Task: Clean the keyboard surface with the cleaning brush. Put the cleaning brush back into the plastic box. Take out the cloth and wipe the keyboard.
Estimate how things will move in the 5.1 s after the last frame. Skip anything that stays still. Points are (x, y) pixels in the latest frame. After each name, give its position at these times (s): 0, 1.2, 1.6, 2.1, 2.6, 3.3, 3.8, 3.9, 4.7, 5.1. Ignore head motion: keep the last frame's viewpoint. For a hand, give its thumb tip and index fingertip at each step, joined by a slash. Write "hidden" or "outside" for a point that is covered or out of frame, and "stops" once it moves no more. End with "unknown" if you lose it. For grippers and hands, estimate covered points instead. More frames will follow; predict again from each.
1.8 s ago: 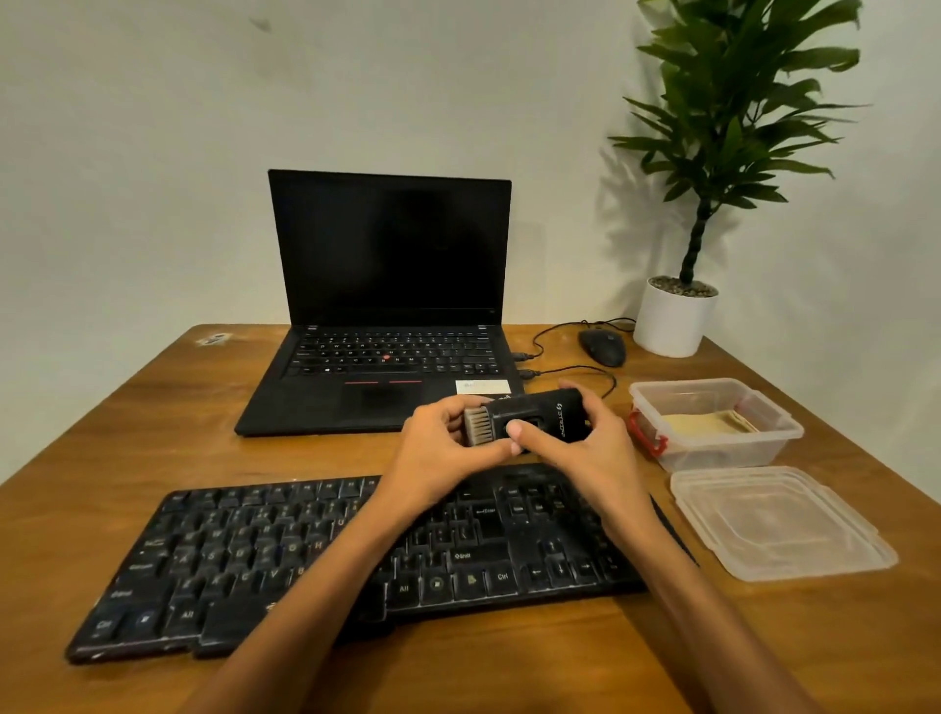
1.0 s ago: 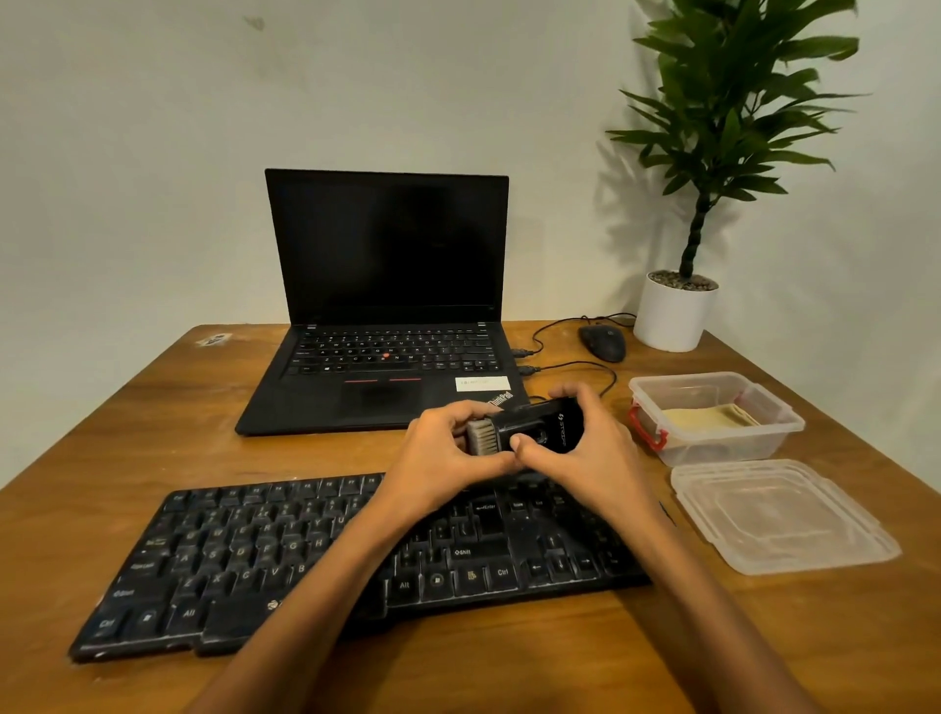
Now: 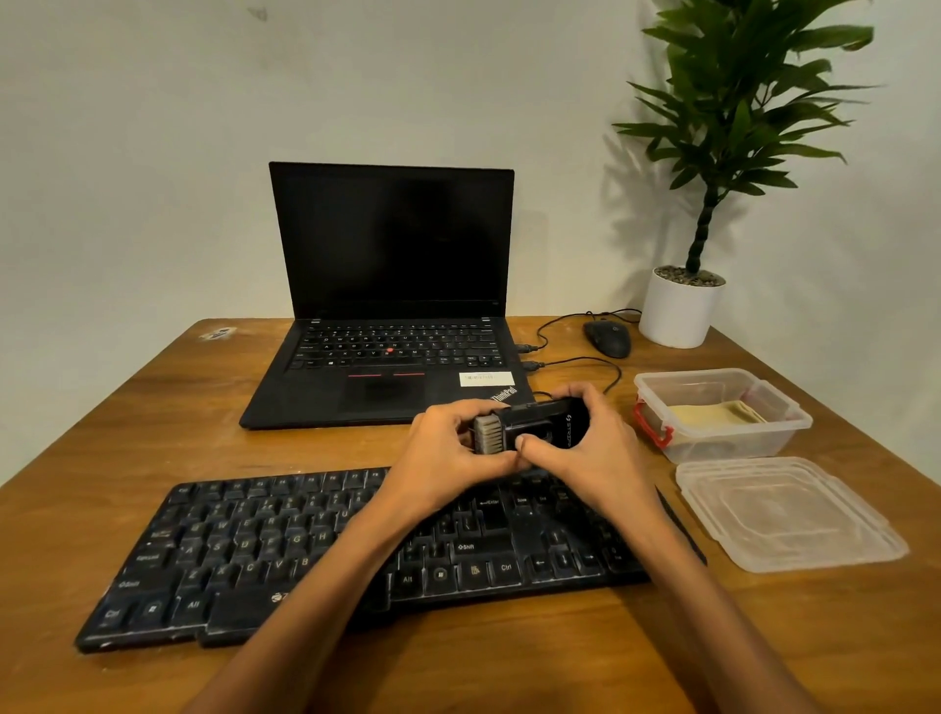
black retractable cleaning brush: (537, 427) (517, 407) (515, 409) (528, 411) (709, 490) (844, 583) (838, 597) stops
left hand: (532, 461)/(527, 409) (499, 406)/(494, 384) (520, 414)/(484, 377) (528, 452)/(511, 381) (755, 536)/(701, 467) (915, 644)/(808, 552) (859, 526)/(771, 461) (822, 484)/(754, 427) (703, 425)/(684, 405) (696, 415)/(690, 407)
right hand: (515, 440)/(546, 394) (514, 415)/(529, 398) (512, 418)/(531, 394) (552, 408)/(577, 390) (758, 472)/(772, 478) (896, 564)/(912, 583) (873, 483)/(891, 499) (850, 451)/(867, 466) (711, 423)/(703, 410) (711, 419)/(709, 414)

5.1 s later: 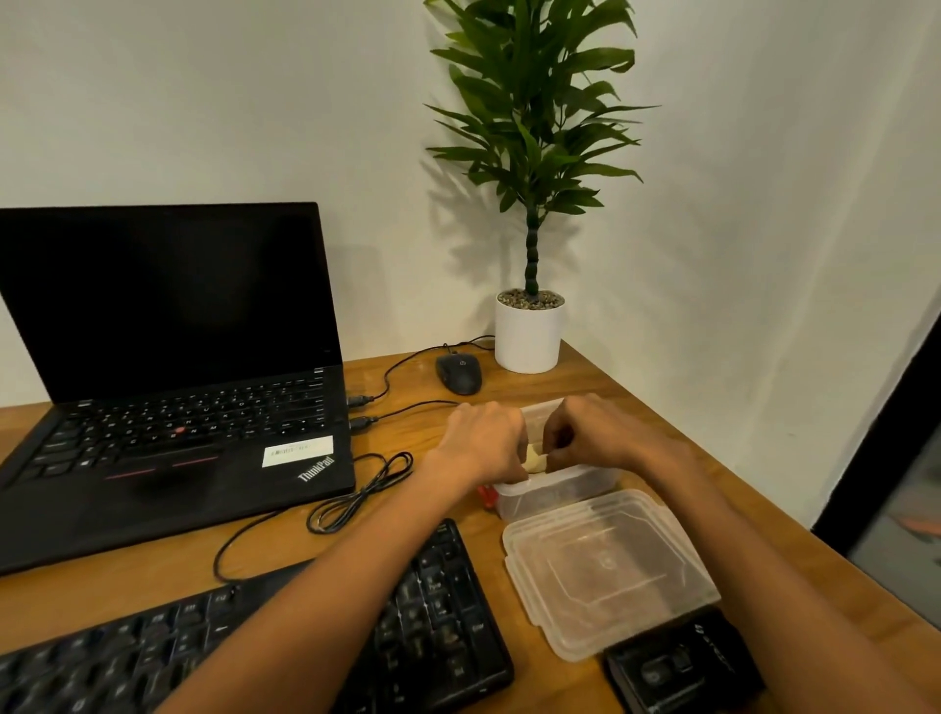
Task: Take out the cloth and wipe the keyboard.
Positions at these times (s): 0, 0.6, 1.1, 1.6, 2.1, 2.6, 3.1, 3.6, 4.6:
pale yellow cloth: (535, 459) (525, 395) (318, 455) (178, 654) (223, 639) (211, 640) (137, 673) (99, 697) outside
left hand: (528, 459)/(525, 450) (480, 372)/(482, 364) (229, 391)/(234, 407) (76, 624)/(60, 644) (136, 577)/(137, 568) (134, 582)/(127, 592) (128, 581)/(113, 588) (121, 555)/(115, 584) outside
right hand: (545, 460)/(543, 454) (540, 343)/(544, 346) (355, 356)/(368, 359) (213, 564)/(233, 547) (255, 547)/(286, 543) (250, 546)/(282, 542) (81, 569)/(126, 530) (43, 598)/(97, 597) outside

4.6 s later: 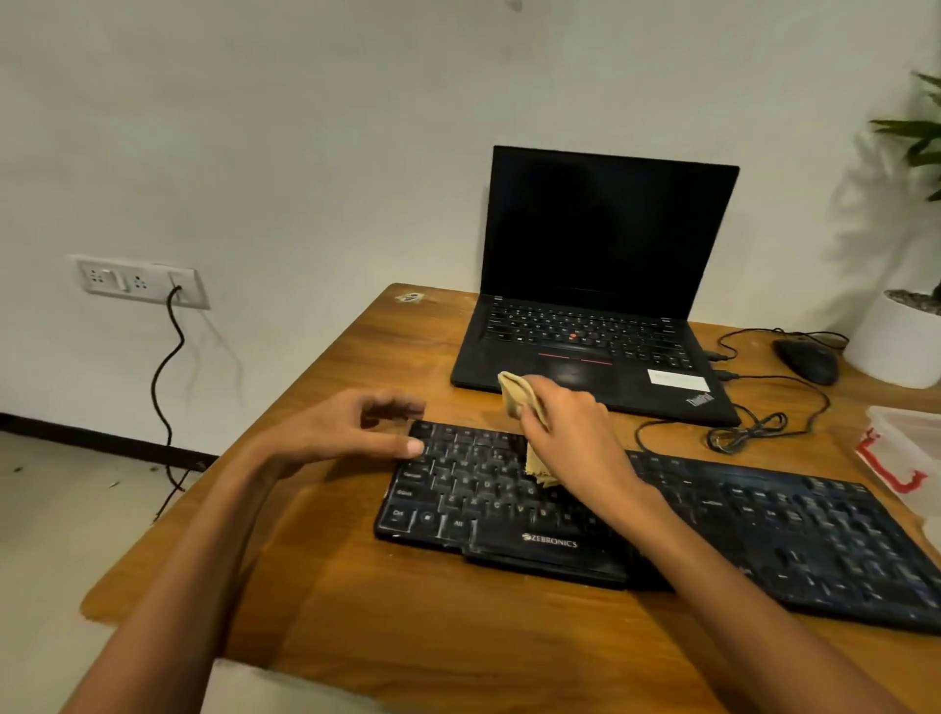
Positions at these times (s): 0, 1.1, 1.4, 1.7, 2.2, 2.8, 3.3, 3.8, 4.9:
pale yellow cloth: (529, 424) (427, 437) (426, 439) (432, 448) (464, 448) (489, 436) (456, 469) (425, 477) (466, 522)
left hand: (424, 447)/(436, 405) (401, 451)/(428, 414) (400, 454)/(429, 417) (398, 453)/(429, 413) (404, 450)/(430, 413) (412, 442)/(440, 404) (422, 446)/(452, 415) (422, 449)/(456, 415) (446, 468)/(477, 436)
right hand: (514, 397)/(510, 386) (434, 440)/(395, 433) (432, 448)/(400, 453) (441, 458)/(397, 438) (474, 451)/(439, 430) (506, 426)/(461, 418) (475, 470)/(431, 464) (436, 486)/(398, 477) (484, 517)/(437, 505)

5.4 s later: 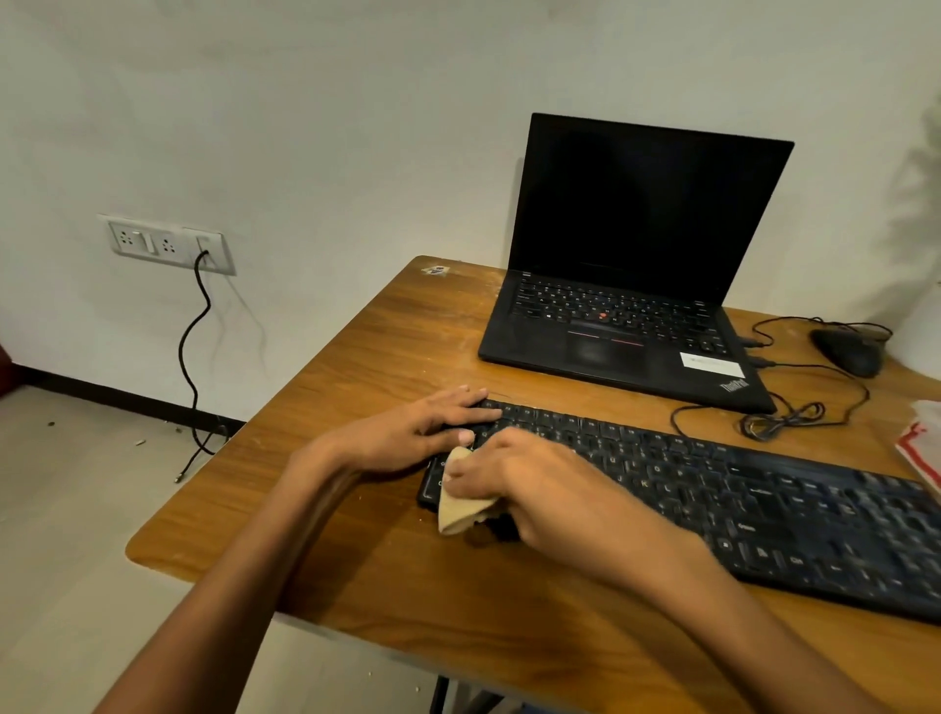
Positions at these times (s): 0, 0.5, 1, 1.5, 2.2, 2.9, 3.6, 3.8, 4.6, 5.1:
pale yellow cloth: (465, 498) (514, 497) (491, 481) (534, 458) (562, 434) (554, 429) (594, 413) (591, 428) (626, 440) (575, 463)
left hand: (475, 440)/(508, 408) (472, 440)/(506, 408) (480, 437)/(505, 380) (478, 453)/(505, 405) (478, 453)/(505, 405) (519, 470)/(522, 389) (524, 472)/(530, 396) (522, 472)/(528, 395) (545, 475)/(553, 400) (554, 483)/(553, 406)
right hand: (475, 506)/(441, 492) (515, 483)/(484, 473) (489, 497)/(460, 450) (536, 466)/(505, 442) (578, 437)/(540, 412) (560, 418)/(534, 402) (614, 404)/(591, 406) (600, 424)/(574, 414) (637, 438)/(599, 420) (573, 478)/(555, 467)

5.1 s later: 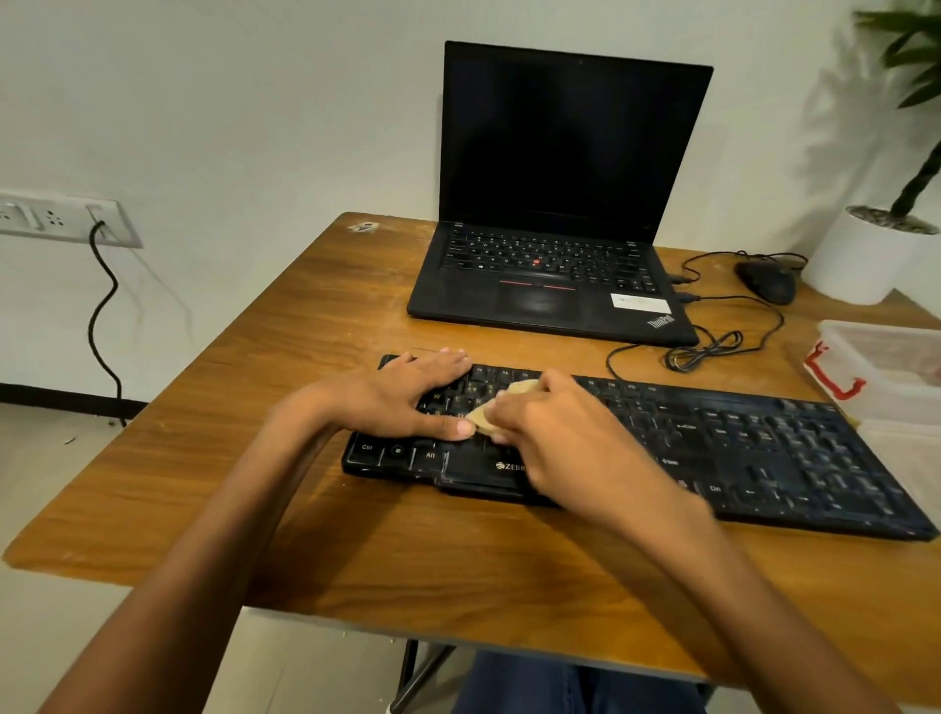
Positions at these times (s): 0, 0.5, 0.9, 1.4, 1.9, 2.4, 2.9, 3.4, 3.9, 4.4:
pale yellow cloth: (498, 411) (507, 422) (487, 490) (462, 490) (546, 487) (560, 473) (536, 433) (536, 378) (535, 394) (538, 384)
left hand: (477, 433)/(480, 356) (469, 426)/(481, 357) (472, 426)/(480, 357) (470, 429)/(482, 357) (469, 429)/(479, 354) (473, 427)/(484, 352) (509, 456)/(507, 358) (506, 451)/(508, 354) (504, 444)/(509, 353) (506, 452)/(509, 357)
right hand: (496, 426)/(479, 417) (517, 440)/(477, 401) (508, 487)/(455, 481) (491, 495)/(431, 482) (551, 487)/(507, 485) (572, 472)/(529, 480) (562, 435)/(517, 420) (567, 378)/(526, 371) (577, 393)/(520, 383) (578, 386)/(527, 373)

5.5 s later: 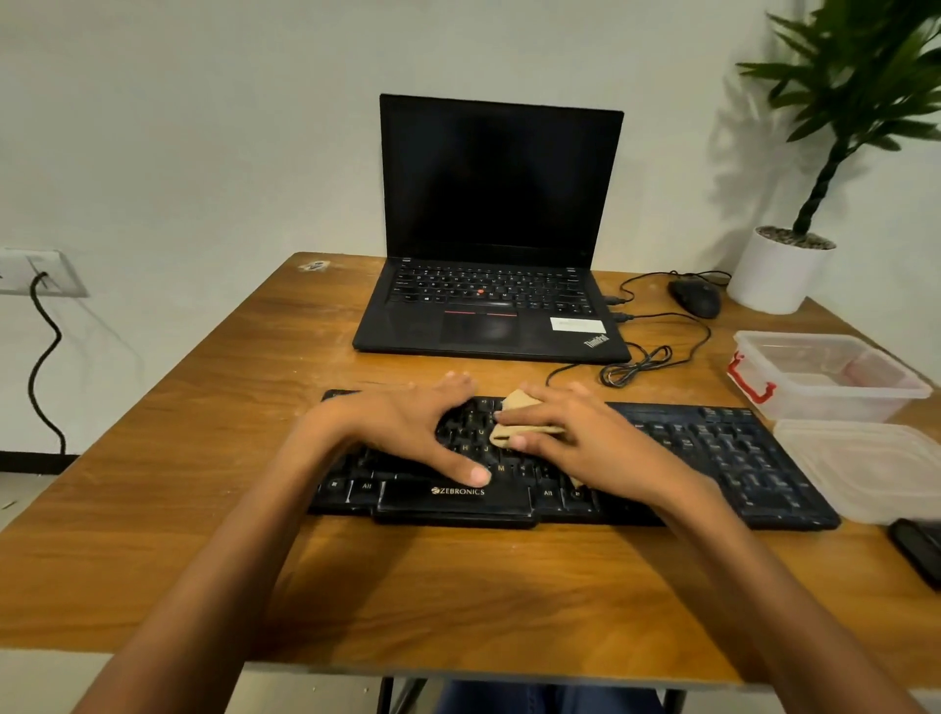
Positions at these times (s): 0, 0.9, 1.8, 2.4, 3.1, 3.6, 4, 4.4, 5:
pale yellow cloth: (523, 421) (544, 477) (569, 489) (606, 470) (580, 449) (558, 422) (549, 414) (566, 413) (597, 408)
left hand: (480, 474)/(482, 376) (490, 484)/(493, 383) (488, 498)/(495, 391) (493, 500)/(498, 391) (532, 493)/(519, 397) (526, 484)/(521, 393) (527, 483)/(526, 393) (526, 483)/(521, 391) (526, 482)/(514, 391)
right hand: (509, 440)/(489, 411) (523, 478)/(490, 447) (555, 511)/(528, 485) (589, 475)/(566, 448) (553, 439)/(538, 416) (528, 421)/(515, 398) (516, 407)/(511, 392) (533, 403)/(519, 383) (563, 393)/(551, 378)

